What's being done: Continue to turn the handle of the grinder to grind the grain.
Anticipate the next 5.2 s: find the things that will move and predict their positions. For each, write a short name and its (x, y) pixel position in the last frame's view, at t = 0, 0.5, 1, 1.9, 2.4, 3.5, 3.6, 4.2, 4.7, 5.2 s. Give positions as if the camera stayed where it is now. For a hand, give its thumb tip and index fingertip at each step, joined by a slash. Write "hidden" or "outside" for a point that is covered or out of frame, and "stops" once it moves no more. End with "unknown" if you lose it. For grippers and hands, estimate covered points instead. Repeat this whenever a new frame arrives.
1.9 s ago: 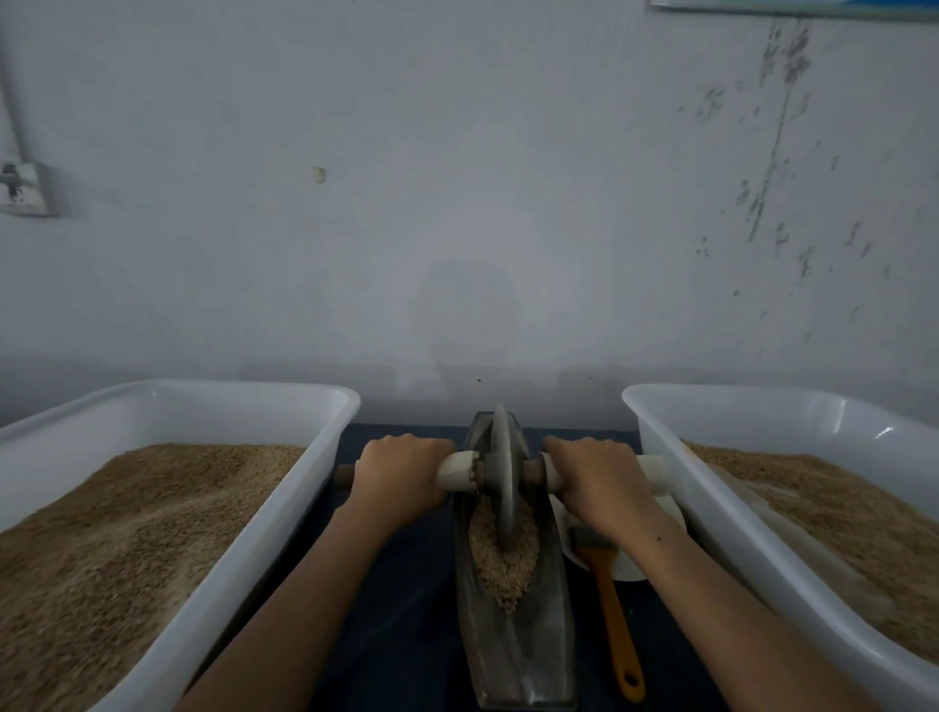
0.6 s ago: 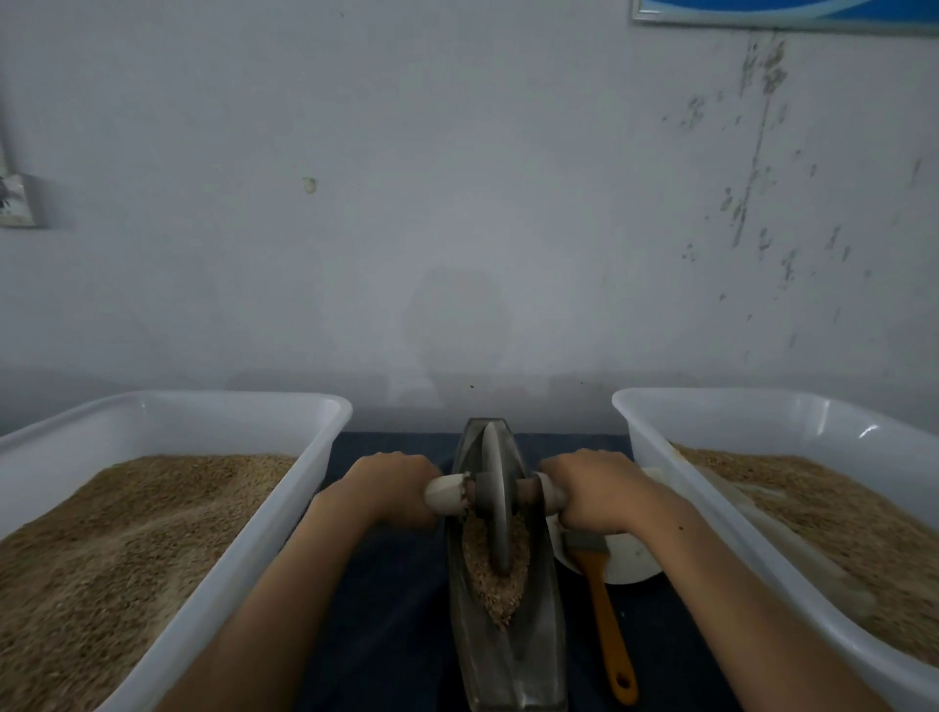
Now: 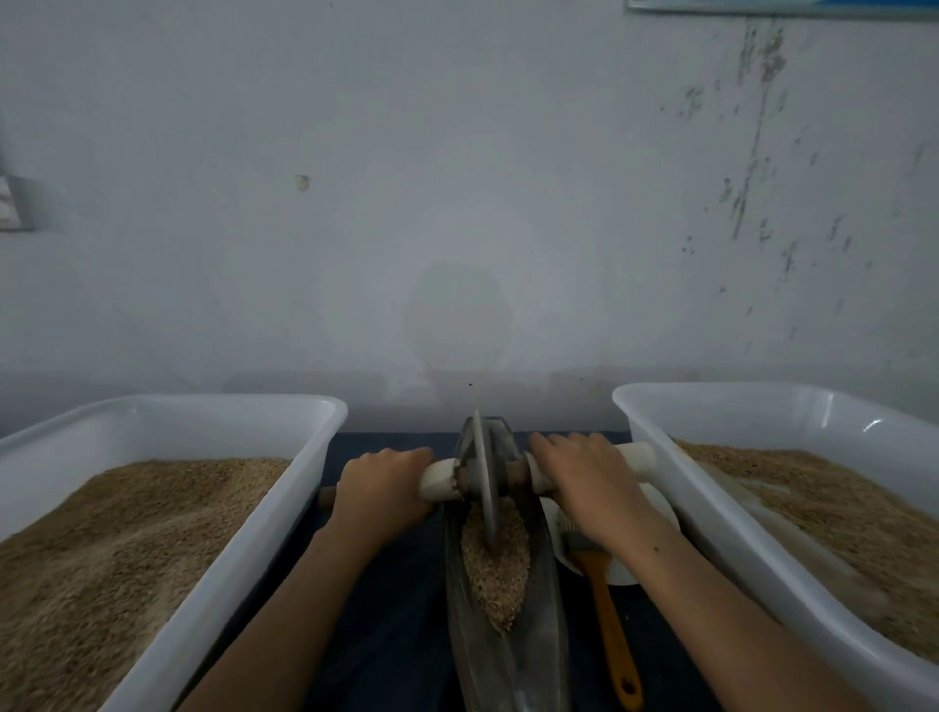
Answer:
metal grinding wheel with white handles: (486, 477) (495, 494) (490, 485) (492, 490) (495, 478) (492, 491) (494, 496) (490, 484) (491, 482) (492, 495)
left hand: (440, 485)/(431, 468) (429, 523)/(433, 495) (429, 505)/(432, 481) (430, 510)/(435, 487) (440, 476)/(431, 457) (427, 521)/(432, 494) (427, 525)/(430, 498) (429, 507)/(432, 484) (429, 502)/(430, 478) (421, 531)/(431, 503)
right hand: (540, 471)/(528, 449) (548, 513)/(540, 489) (544, 487)/(540, 474) (552, 491)/(549, 485) (547, 470)/(541, 461) (551, 489)/(543, 480) (557, 500)/(551, 493) (546, 479)/(538, 470) (544, 471)/(538, 464) (557, 507)/(559, 498)

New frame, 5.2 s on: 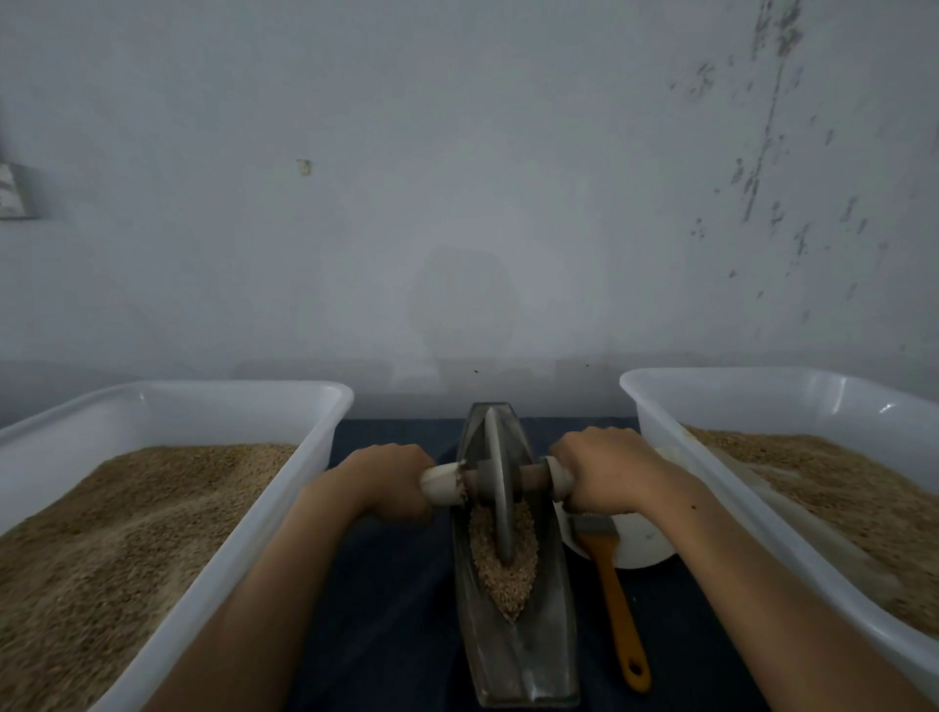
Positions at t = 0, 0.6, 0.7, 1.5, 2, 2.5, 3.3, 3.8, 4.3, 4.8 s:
left hand: (428, 515)/(437, 488) (437, 484)/(438, 462) (431, 502)/(436, 476) (433, 496)/(434, 474) (439, 484)/(435, 463) (433, 505)/(438, 483) (438, 503)/(445, 476) (447, 480)/(445, 461) (437, 497)/(444, 471) (435, 497)/(442, 469)
right hand: (564, 491)/(565, 482) (552, 461)/(550, 455) (553, 468)/(553, 465) (554, 468)/(553, 464) (549, 453)/(546, 446) (555, 493)/(557, 477) (545, 492)/(541, 473) (544, 458)/(536, 446) (553, 490)/(551, 455) (553, 488)/(560, 462)

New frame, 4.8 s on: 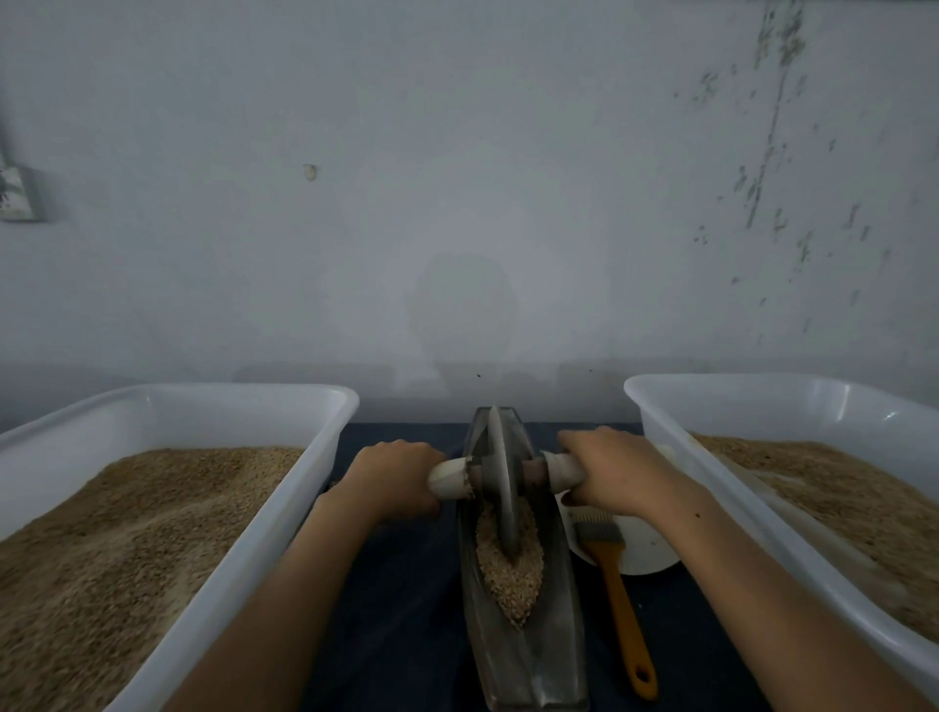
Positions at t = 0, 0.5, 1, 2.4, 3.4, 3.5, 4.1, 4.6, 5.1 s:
left hand: (440, 502)/(447, 474) (445, 477)/(444, 456) (433, 523)/(442, 497) (439, 503)/(442, 478) (440, 513)/(443, 486) (441, 499)/(442, 478) (435, 525)/(440, 503) (445, 491)/(440, 471) (439, 509)/(440, 486)
right hand: (558, 493)/(565, 467) (574, 473)/(567, 455) (579, 490)/(577, 486) (571, 471)/(568, 468) (576, 497)/(573, 485) (573, 485)/(571, 479) (571, 484)/(571, 482) (561, 461)/(564, 462) (566, 485)/(564, 476)

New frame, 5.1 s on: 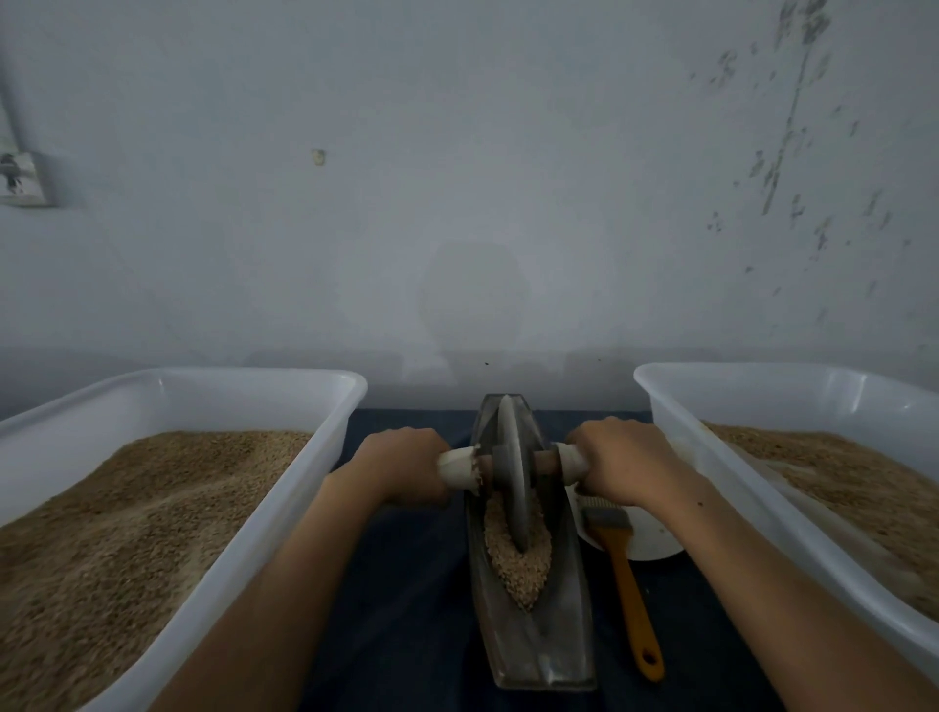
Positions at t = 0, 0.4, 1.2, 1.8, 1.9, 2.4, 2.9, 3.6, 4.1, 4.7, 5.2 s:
left hand: (447, 493)/(448, 471) (447, 482)/(448, 463) (445, 490)/(448, 466) (454, 471)/(449, 453) (450, 477)/(449, 457) (450, 473)/(448, 455) (447, 495)/(450, 469) (447, 493)/(448, 467) (453, 465)/(450, 447) (449, 486)/(450, 463) (445, 495)/(449, 465)
right hand: (574, 472)/(573, 462) (572, 452)/(574, 452) (577, 470)/(575, 462) (570, 455)/(570, 451) (572, 462)/(570, 455) (570, 461)/(573, 457) (581, 478)/(582, 469) (575, 473)/(577, 464) (561, 447)/(566, 446) (570, 463)/(567, 456) (574, 483)/(576, 469)

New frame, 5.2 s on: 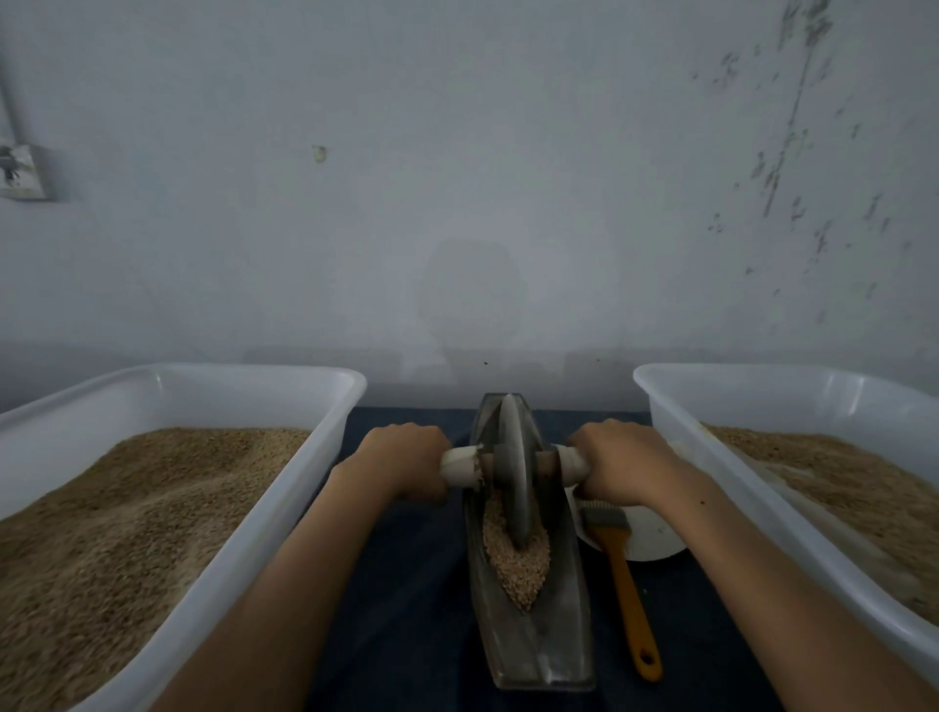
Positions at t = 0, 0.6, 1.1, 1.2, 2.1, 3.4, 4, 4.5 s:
left hand: (444, 494)/(447, 464) (448, 475)/(446, 451) (444, 492)/(447, 468) (445, 476)/(445, 456) (449, 466)/(442, 446) (444, 495)/(447, 470) (445, 489)/(446, 464) (452, 461)/(444, 443)
right hand: (572, 483)/(575, 469) (561, 446)/(565, 447) (573, 484)/(574, 471) (566, 461)/(567, 455) (563, 446)/(563, 442) (573, 483)/(572, 467) (568, 467)/(571, 460) (565, 446)/(571, 447)

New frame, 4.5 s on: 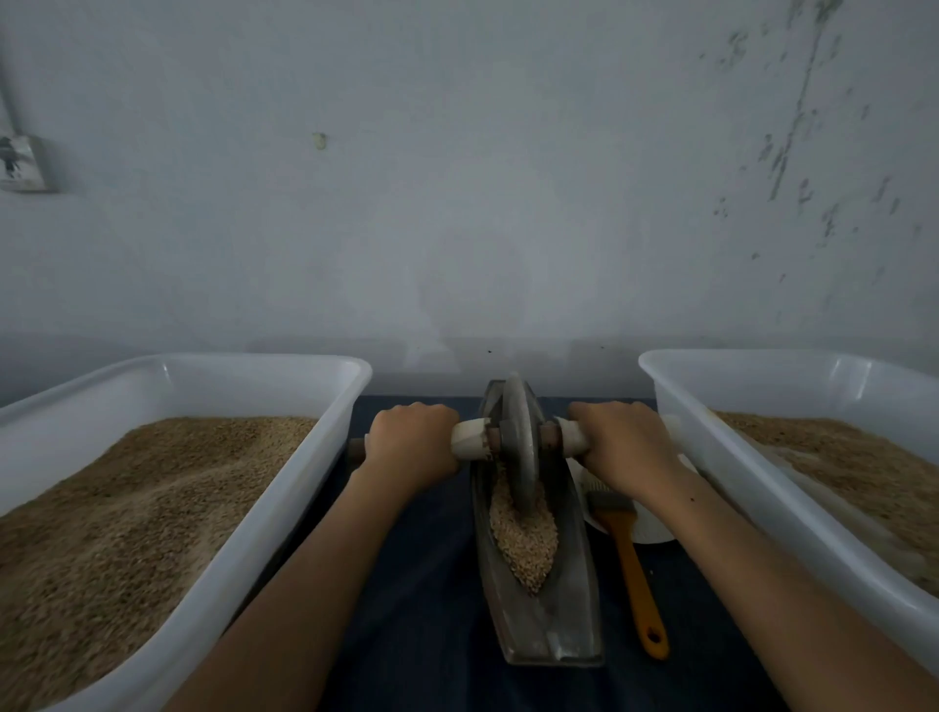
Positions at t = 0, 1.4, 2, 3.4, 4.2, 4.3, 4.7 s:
left hand: (459, 447)/(450, 429) (453, 475)/(453, 453) (451, 484)/(451, 458) (456, 454)/(451, 434) (455, 462)/(452, 443) (451, 474)/(450, 451) (451, 472)/(450, 453)
right hand: (571, 431)/(577, 432) (576, 459)/(578, 451) (578, 465)/(579, 457) (573, 427)/(574, 429) (573, 429)/(572, 430) (574, 448)/(572, 439) (577, 464)/(575, 451)

